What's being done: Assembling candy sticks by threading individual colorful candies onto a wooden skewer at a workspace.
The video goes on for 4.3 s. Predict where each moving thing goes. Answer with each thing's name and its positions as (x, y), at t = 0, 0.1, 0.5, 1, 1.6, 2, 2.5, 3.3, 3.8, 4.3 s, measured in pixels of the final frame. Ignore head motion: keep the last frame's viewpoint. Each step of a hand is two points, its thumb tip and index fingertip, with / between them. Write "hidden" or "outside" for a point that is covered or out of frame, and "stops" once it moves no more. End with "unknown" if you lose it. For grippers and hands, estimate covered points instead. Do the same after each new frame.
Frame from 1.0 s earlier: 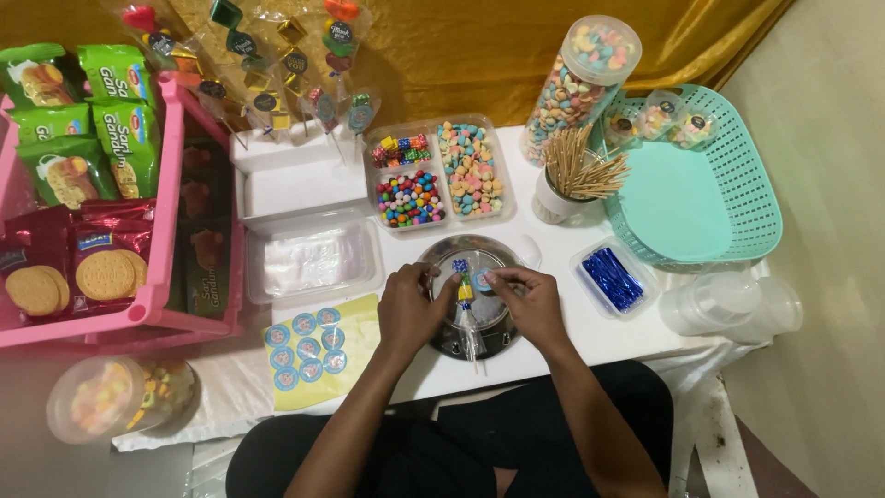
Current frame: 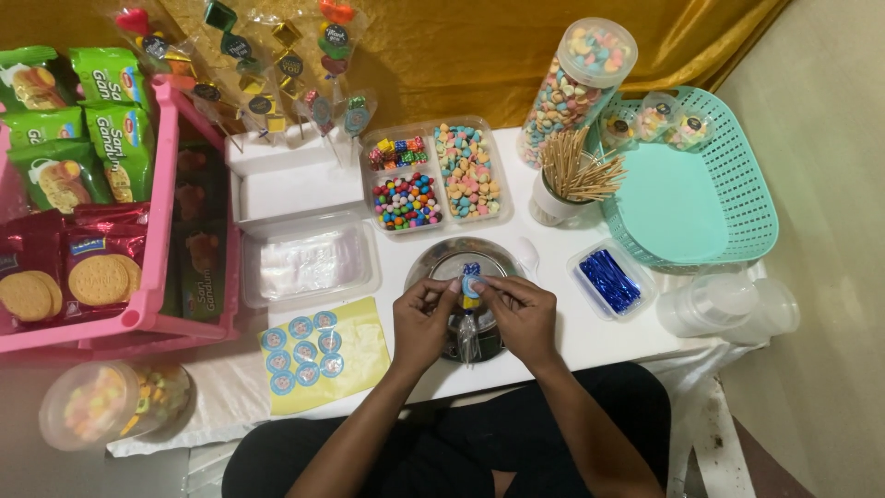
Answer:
plastic-wrapped candy skewer: (470, 303) (470, 303) (472, 304) (471, 308) (469, 313) (464, 313) (467, 318) (487, 291) (281, 168) (295, 129)
round blue sticker: (472, 286) (472, 286) (472, 286) (471, 290) (469, 295) (465, 294) (469, 299) (498, 272) (263, 150) (286, 116)
left hand: (458, 283)/(461, 285) (459, 284)/(462, 286) (474, 301)/(457, 292) (466, 297)/(453, 292) (463, 292)/(466, 285) (458, 291)/(458, 289) (461, 296)/(460, 289) (487, 320)/(477, 301) (308, 188)/(303, 178) (316, 146)/(305, 137)
right hand: (472, 283)/(478, 277) (473, 282)/(478, 277) (478, 284)/(482, 280) (478, 286)/(492, 269) (473, 294)/(473, 280) (462, 304)/(465, 280) (473, 297)/(472, 284) (499, 279)/(503, 263) (482, 285)/(484, 263) (481, 283)/(481, 269)

